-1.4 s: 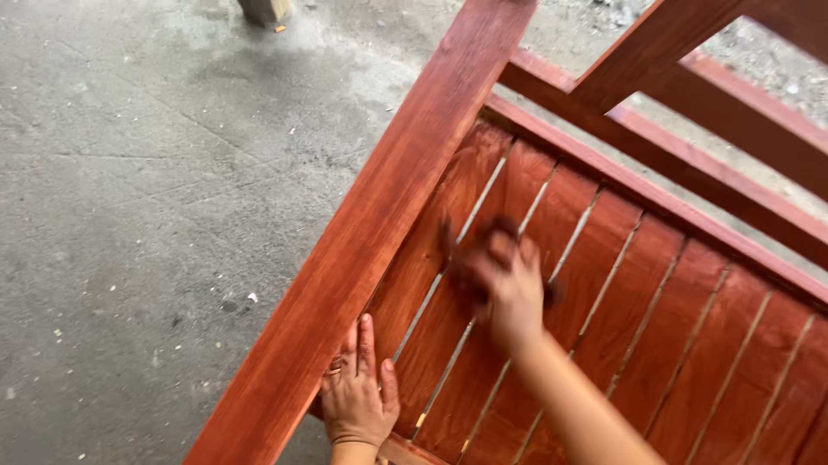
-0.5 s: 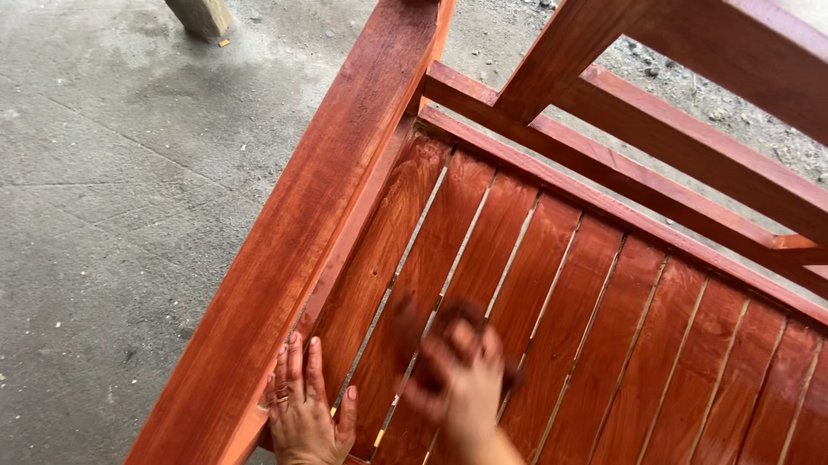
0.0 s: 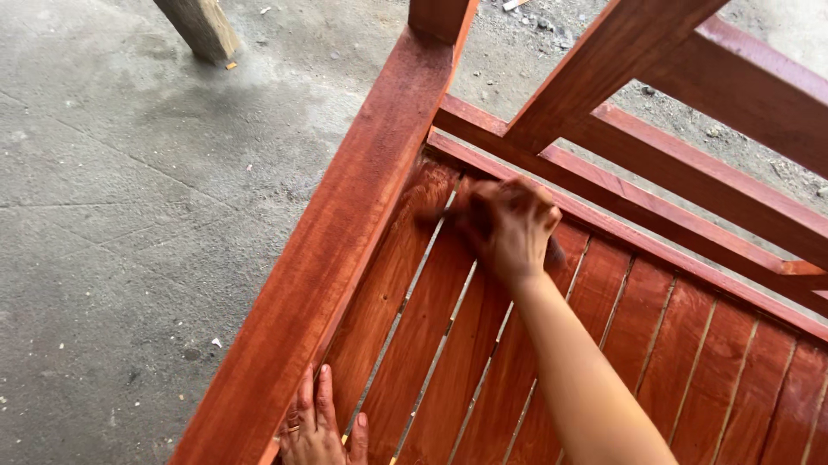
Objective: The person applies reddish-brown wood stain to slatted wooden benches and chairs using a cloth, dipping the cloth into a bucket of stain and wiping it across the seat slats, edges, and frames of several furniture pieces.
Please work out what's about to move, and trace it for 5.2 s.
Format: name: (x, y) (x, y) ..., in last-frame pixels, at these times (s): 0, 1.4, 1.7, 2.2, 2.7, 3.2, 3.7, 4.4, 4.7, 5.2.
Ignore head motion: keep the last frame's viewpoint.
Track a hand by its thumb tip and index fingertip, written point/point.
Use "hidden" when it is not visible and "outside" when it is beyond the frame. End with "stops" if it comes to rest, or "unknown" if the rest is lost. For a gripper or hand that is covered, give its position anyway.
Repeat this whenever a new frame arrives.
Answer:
reddish-brown stained cloth: (486, 220) (453, 183) (417, 237) (341, 379) (326, 456) outside outside (332, 431) outside outside
left hand: (361, 413)/(321, 368) (367, 408)/(332, 359) (367, 408)/(329, 363) outside/(307, 454) outside outside outside outside/(291, 450) outside outside
right hand: (463, 228)/(480, 197) (383, 175)/(379, 151) (355, 239)/(344, 221) (318, 441)/(289, 407) outside outside outside outside/(307, 441) outside outside

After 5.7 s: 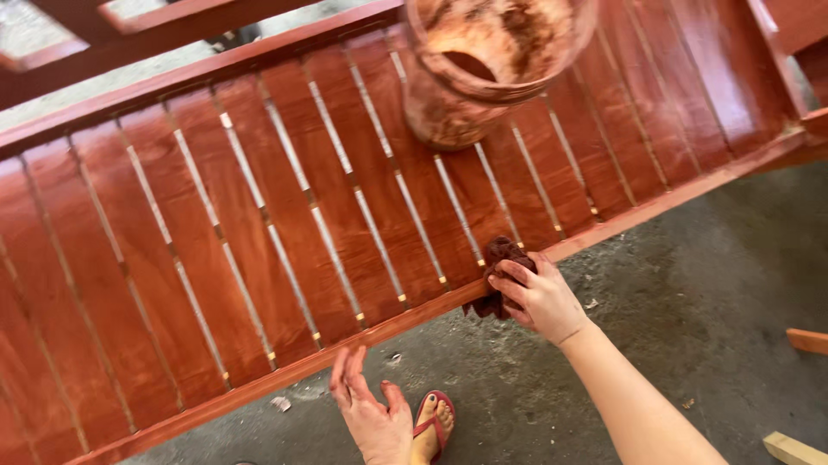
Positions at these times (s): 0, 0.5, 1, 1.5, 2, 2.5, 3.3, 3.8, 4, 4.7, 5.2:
reddish-brown stained cloth: (502, 274) (497, 371) (302, 413) (324, 379) (432, 329) (354, 357) (567, 251) (630, 221) (647, 215) (715, 198) (737, 187)
left hand: (384, 386)/(364, 350) (450, 333)/(474, 325) (288, 397)/(279, 373) (293, 393)/(298, 359) (364, 375)/(372, 343) (310, 372)/(319, 349) (504, 273)/(509, 254) (567, 249)/(570, 237) (610, 241)/(616, 229) (729, 226)/(740, 177) (751, 186)/(743, 159)
right hand: (511, 307)/(493, 279) (543, 362)/(524, 339) (342, 406)/(335, 400) (330, 360)/(375, 379) (446, 312)/(490, 332) (381, 347)/(419, 365) (618, 235)/(631, 257) (692, 201)/(703, 224) (711, 195)/(716, 219) (739, 186)/(724, 213) (733, 190)/(719, 191)

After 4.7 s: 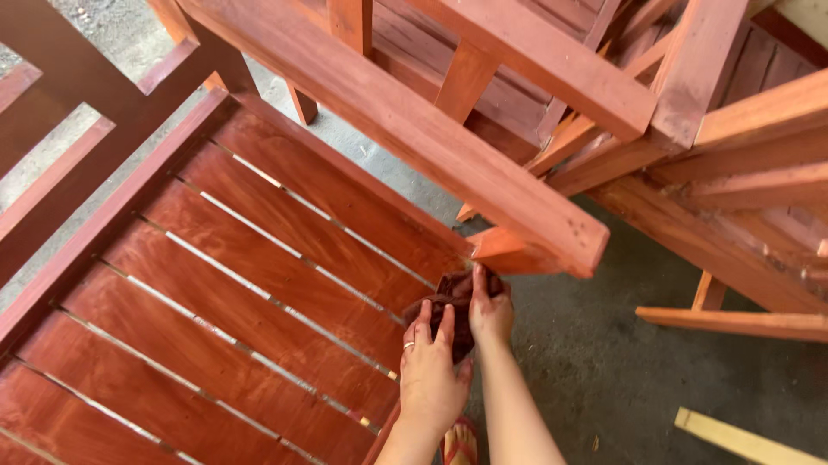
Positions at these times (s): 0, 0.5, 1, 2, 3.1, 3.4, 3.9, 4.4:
reddish-brown stained cloth: (455, 304) (469, 279) (428, 328) outside outside (411, 348) (414, 286) outside
left hand: (464, 361)/(446, 304) (472, 285)/(451, 260) (426, 338)/(420, 319) outside outside (403, 392)/(367, 366) outside outside
right hand: (477, 265)/(491, 277) (471, 278)/(466, 274) (432, 314)/(431, 318) outside (337, 406)/(327, 393) (426, 326)/(416, 281) (401, 285)/(409, 256) outside

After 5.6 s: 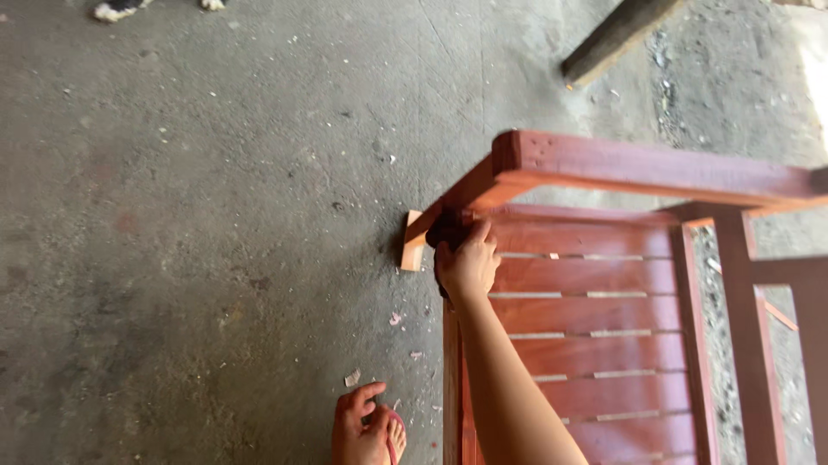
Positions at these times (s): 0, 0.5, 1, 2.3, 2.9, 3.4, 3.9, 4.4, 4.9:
reddish-brown stained cloth: (450, 239) (480, 276) (476, 272) (612, 281) (541, 277) (721, 282) (694, 278) (463, 264) (486, 268)
left hand: (385, 406)/(381, 385) (404, 302)/(405, 284) (529, 187)/(531, 178) (434, 198)/(447, 199) (453, 170)/(464, 175) (465, 183)/(472, 190) (461, 178)/(469, 180) (475, 157)/(489, 156) (454, 164)/(470, 161)
right hand: (445, 241)/(476, 220) (502, 269)/(513, 261) (494, 272)/(497, 281) (626, 268)/(630, 282) (535, 257)/(549, 278) (769, 272)/(766, 288) (736, 267)/(736, 274) (466, 243)/(479, 259) (454, 232)/(498, 254)

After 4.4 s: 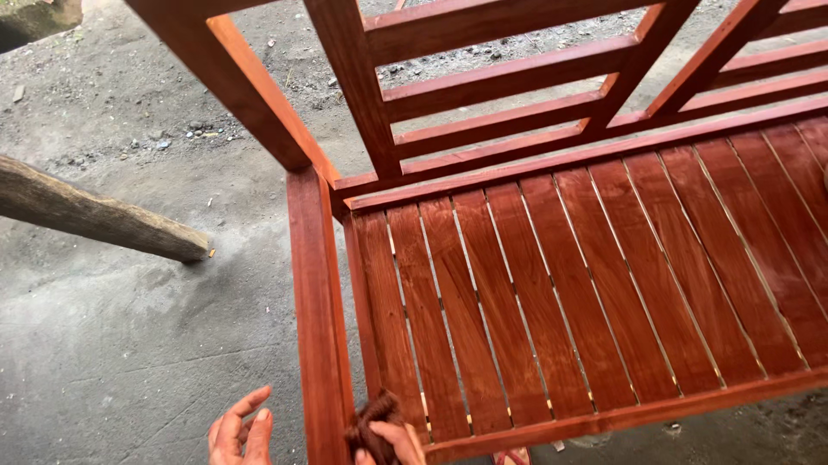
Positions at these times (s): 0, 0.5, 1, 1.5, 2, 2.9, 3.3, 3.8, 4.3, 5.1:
reddish-brown stained cloth: (376, 429) (373, 462) (327, 284) (295, 153) (311, 178) outside outside outside outside (323, 185)
left hand: (264, 413)/(260, 395) (273, 464)/(267, 443) (295, 444)/(288, 427) (306, 390)/(310, 375) (293, 392)/(304, 379) outside outside outside outside/(223, 435) (212, 297)/(201, 285)
right hand: (355, 433)/(369, 410) outside/(356, 461) (313, 319)/(308, 280) (271, 170)/(273, 129) (302, 219)/(311, 183) outside outside outside outside/(394, 455) (302, 185)/(335, 162)

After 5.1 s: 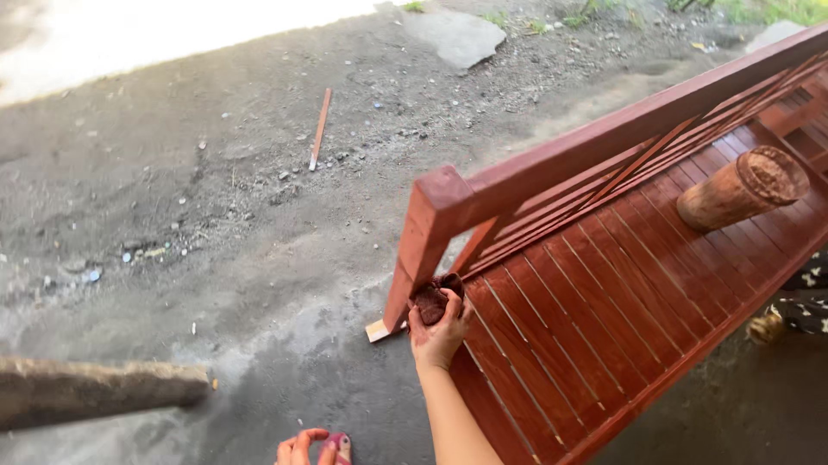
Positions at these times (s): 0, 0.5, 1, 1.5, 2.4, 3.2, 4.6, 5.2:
reddish-brown stained cloth: (435, 300) (498, 414) outside (496, 334) (434, 342) (445, 334) outside outside
left hand: (338, 417)/(325, 410) (382, 412)/(381, 391) (402, 408)/(402, 386) (373, 254)/(376, 220) (325, 252)/(337, 226) (314, 307)/(324, 287) outside outside
right hand: (412, 302)/(443, 282) (472, 427)/(499, 403) outside (495, 330)/(520, 306) (403, 335)/(437, 334) (420, 335)/(457, 327) outside outside

